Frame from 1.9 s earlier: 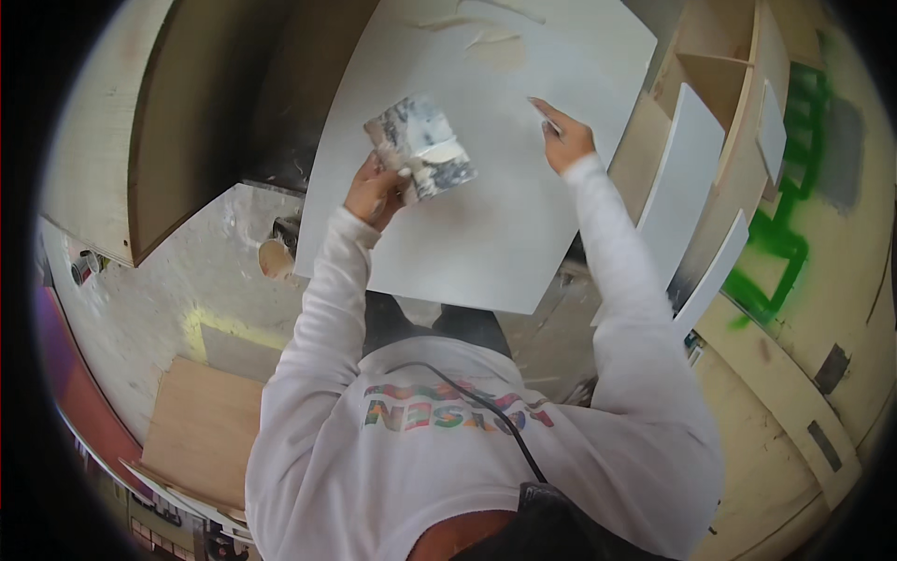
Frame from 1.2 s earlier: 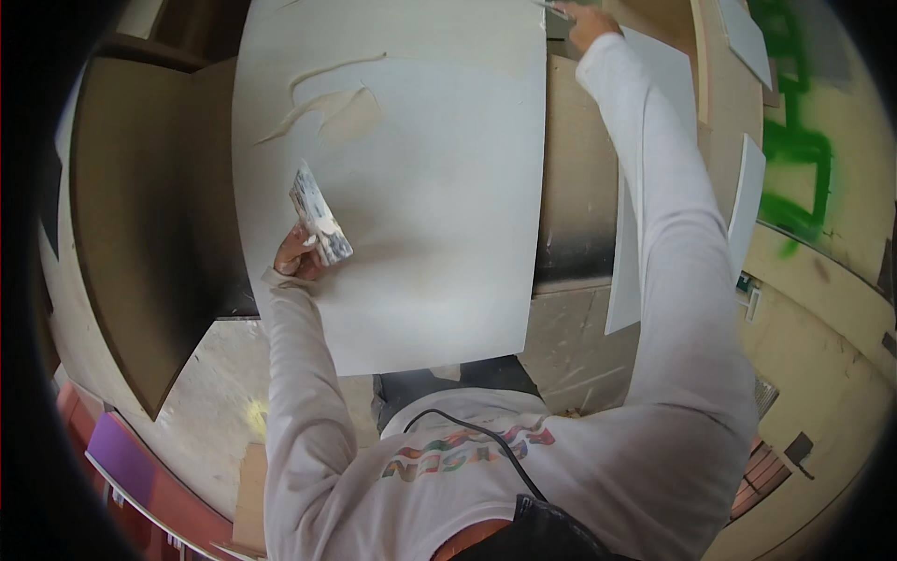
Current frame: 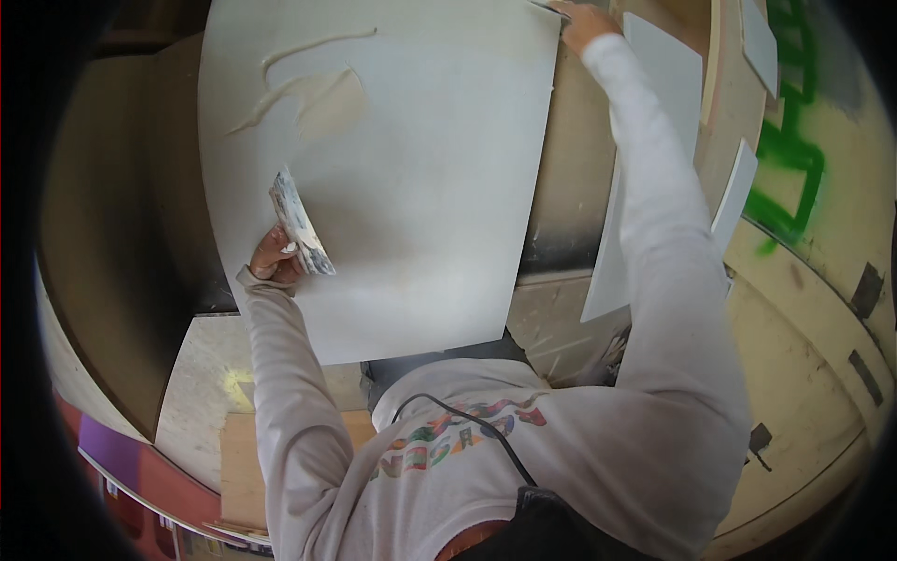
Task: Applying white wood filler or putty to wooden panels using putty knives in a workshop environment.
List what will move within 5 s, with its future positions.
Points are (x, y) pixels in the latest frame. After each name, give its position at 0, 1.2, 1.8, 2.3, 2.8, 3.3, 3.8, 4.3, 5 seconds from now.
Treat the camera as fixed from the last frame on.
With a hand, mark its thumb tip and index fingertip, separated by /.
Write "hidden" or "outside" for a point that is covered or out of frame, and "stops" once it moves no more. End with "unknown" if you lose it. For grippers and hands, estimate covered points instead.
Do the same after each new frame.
wide metal putty scraper blade: (300, 223) (297, 228) (306, 225) (307, 225) (326, 230) (345, 219) (338, 218) (349, 220) (345, 221)
smaller metal putty scraper blade: (549, 8) (596, 20) (556, 10) (570, 48) outside outside outside outside outside
left hand: (291, 248)/(298, 225) (292, 249)/(299, 222) (296, 248)/(307, 222) (297, 248)/(308, 219) (307, 252)/(324, 218) (324, 247)/(341, 215) stops
right hand: (577, 37)/(553, 12) (608, 19)/(604, 15) (573, 32)/(549, 9) (577, 51)/(576, 54) outside outside outside outside outside

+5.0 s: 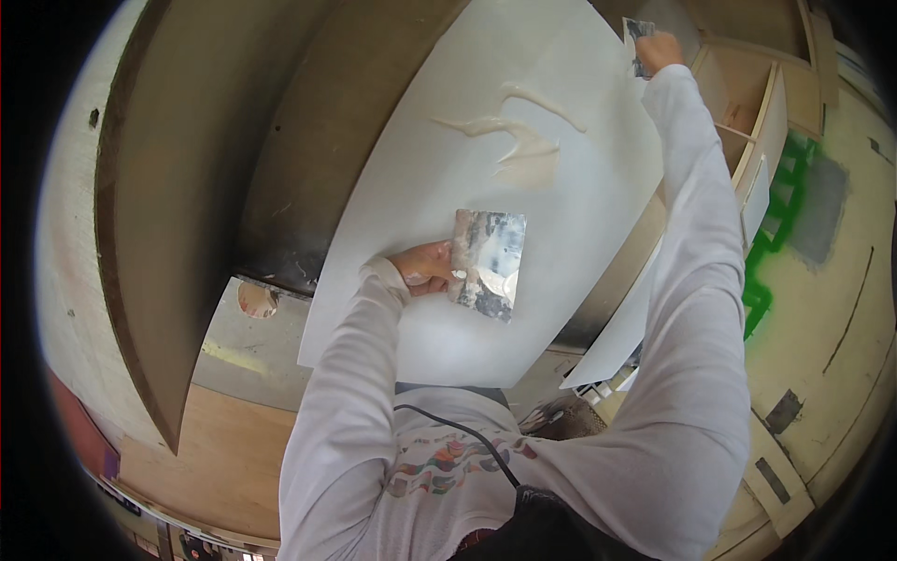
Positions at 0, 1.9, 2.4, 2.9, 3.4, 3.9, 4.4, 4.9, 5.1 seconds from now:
wide metal putty scraper blade: (488, 262) (482, 251) (492, 254) (471, 291) (446, 286) (430, 287) stops
smaller metal putty scraper blade: (639, 43) (630, 181) (512, 84) (507, 165) (626, 209) (598, 243) (657, 198) (643, 212) (643, 206)
left hand: (462, 278)/(481, 253) (455, 268)/(474, 238) (467, 270)/(484, 244) (441, 306)/(458, 282) (428, 304)/(443, 278) (412, 304)/(427, 281) stops
right hand: (646, 43)/(643, 39) (639, 183)/(640, 178) (517, 70)/(526, 63) (524, 175)/(507, 156) (622, 226)/(626, 205) (626, 228)/(621, 228) (658, 205)/(661, 199) (649, 235)/(648, 209) (650, 225)/(646, 200)

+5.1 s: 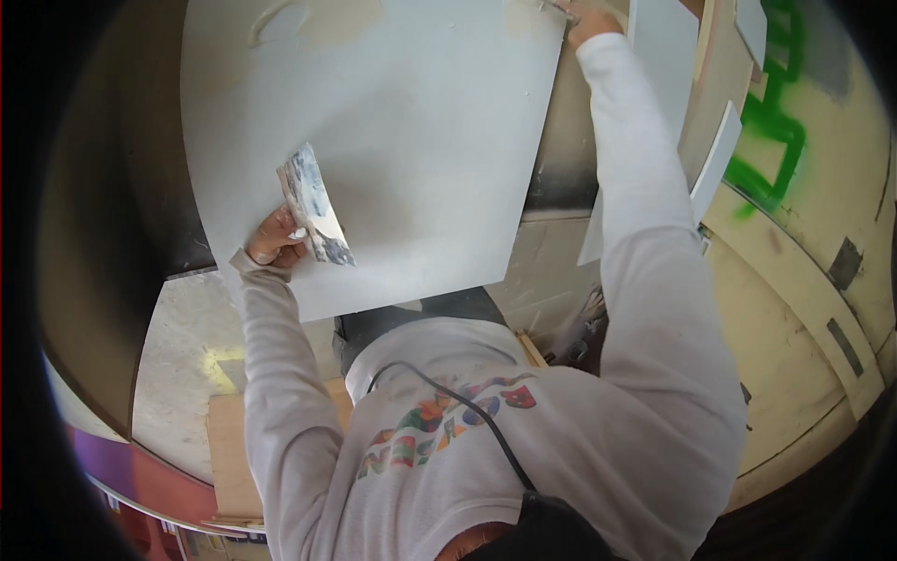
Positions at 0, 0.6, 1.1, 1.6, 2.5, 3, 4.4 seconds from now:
wide metal putty scraper blade: (314, 208) (329, 200) (331, 203) (332, 208) (348, 195) (342, 197) (330, 204)
smaller metal putty scraper blade: (559, 10) (563, 35) (578, 6) (529, 11) outside (224, 90) (504, 19)
left hand: (299, 234)/(314, 203) (312, 231)/(327, 194) (311, 232)/(329, 194) (311, 237)/(329, 198) (329, 225)/(340, 194) (323, 230)/(340, 195) (308, 234)/(325, 194)
right hand: (580, 28)/(560, 2) (581, 21)/(590, 24) outside outside outside (247, 96)/(241, 90) (501, 9)/(509, 13)

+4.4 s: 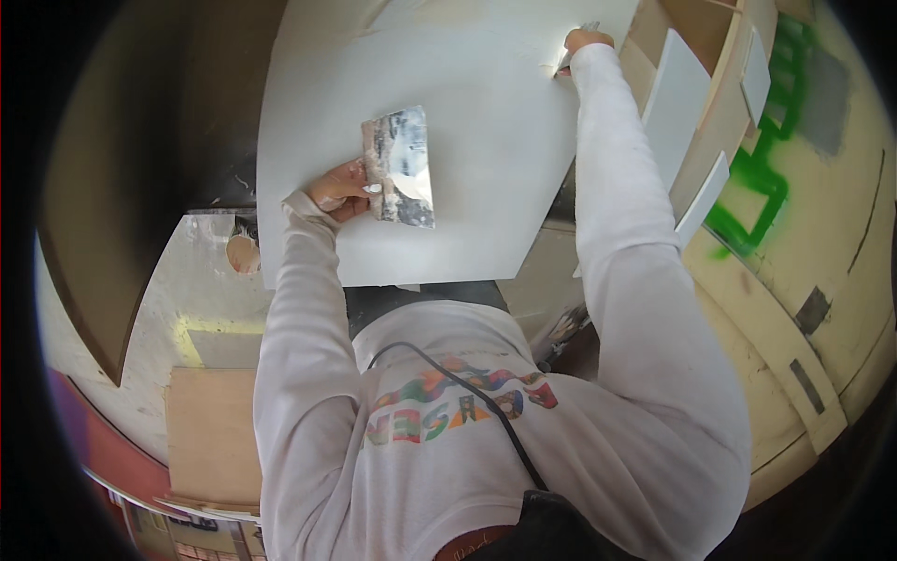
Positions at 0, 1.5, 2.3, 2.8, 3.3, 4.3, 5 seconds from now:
wide metal putty scraper blade: (398, 167) (405, 168) (380, 161) (414, 161) (390, 244) (320, 239) (297, 234)
smaller metal putty scraper blade: (570, 49) (590, 98) (555, 89) (578, 109) outside (538, 133) (546, 95)
left hand: (372, 189)/(391, 157) (389, 187)/(403, 163) (362, 185)/(377, 161) (388, 181)/(406, 154) (374, 266)/(387, 233) (311, 262)/(317, 237) (289, 256)/(300, 230)
right hand: (572, 40)/(575, 45) (592, 110)/(591, 87) (577, 112)/(561, 91) (582, 98)/(581, 100) outside (542, 142)/(534, 115) (564, 116)/(551, 88)

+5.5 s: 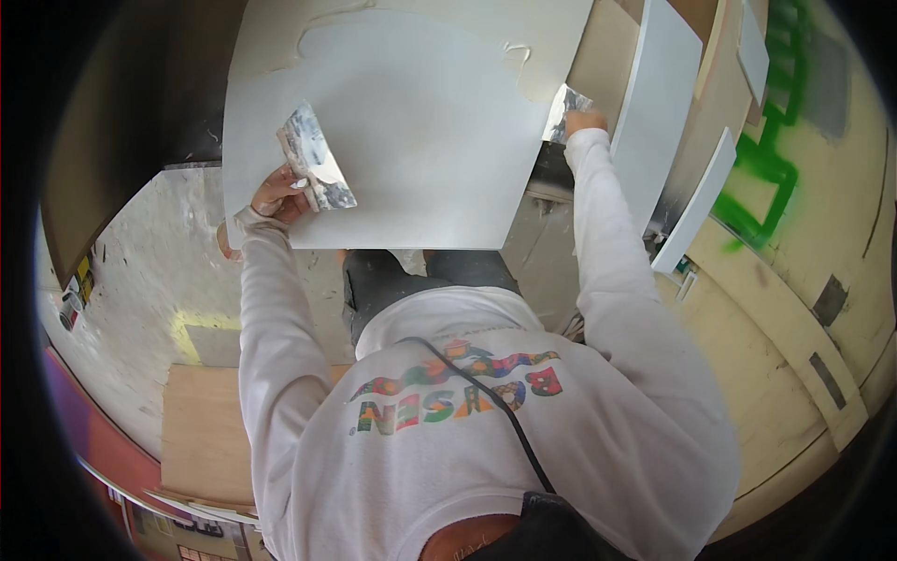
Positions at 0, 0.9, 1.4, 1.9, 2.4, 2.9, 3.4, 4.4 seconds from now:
wide metal putty scraper blade: (315, 160) (362, 223) (348, 235) (343, 212) (320, 207) (321, 206) (340, 205) (335, 277)
smaller metal putty scraper blade: (565, 114) outside (351, 78) (492, 120) (519, 125) (545, 130) (518, 65) (297, 154)
left hand: (300, 183)/(315, 157) (342, 246)/(355, 218) (336, 254)/(345, 226) (320, 232)/(335, 208) (307, 226)/(323, 205) (306, 227)/(322, 205) (321, 228)/(339, 199) (323, 298)/(330, 267)
right hand: (567, 113)/(566, 108) outside (371, 84)/(362, 72) (508, 146)/(490, 116) (581, 35)/(570, 23) (538, 132)/(536, 120) (524, 57)/(535, 51) (324, 148)/(314, 141)

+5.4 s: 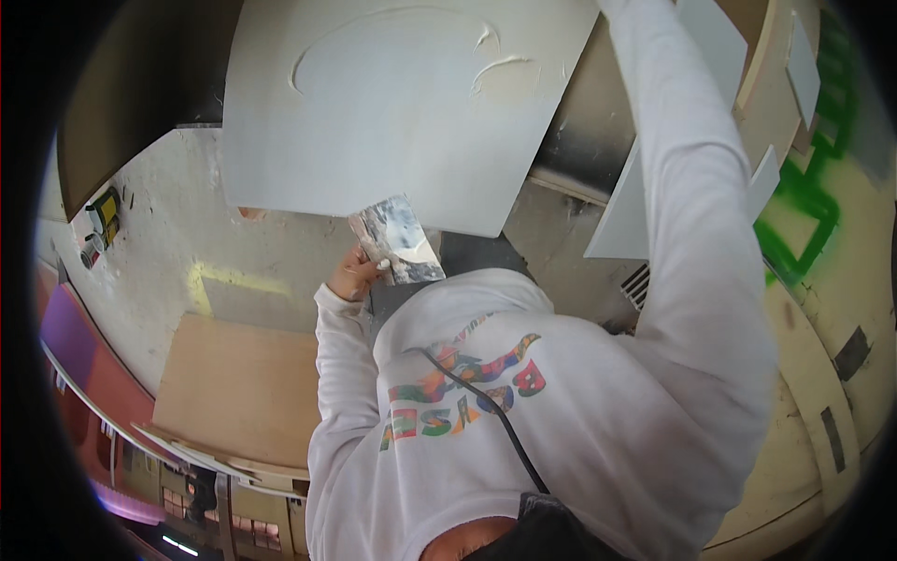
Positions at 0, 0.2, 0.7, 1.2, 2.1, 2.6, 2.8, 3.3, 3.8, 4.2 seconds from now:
wide metal putty scraper blade: (397, 241) (394, 238) (396, 235) (394, 230) (378, 224) (394, 210) (400, 208) (389, 217) (377, 226) (365, 224)
smaller metal putty scraper blade: hidden hidden (529, 113) (605, 68) (464, 44) (610, 121) (597, 165) (617, 101) (491, 30) (479, 82)
left hand: (385, 263)/(390, 240) (383, 258)/(388, 241) (384, 249)/(389, 229) (380, 252)/(385, 227) (370, 251)/(372, 228) (372, 232)/(381, 204) (376, 231)/(389, 203) (374, 243)/(378, 213) (368, 251)/(370, 229) (353, 253)/(356, 229)
right hand: outside outside (548, 124)/(542, 112) (615, 56)/(614, 59) (494, 52)/(486, 41) (598, 142)/(599, 121) (596, 166)/(594, 156) (618, 92)/(619, 92) (494, 36)/(498, 37) (492, 89)/(508, 77)

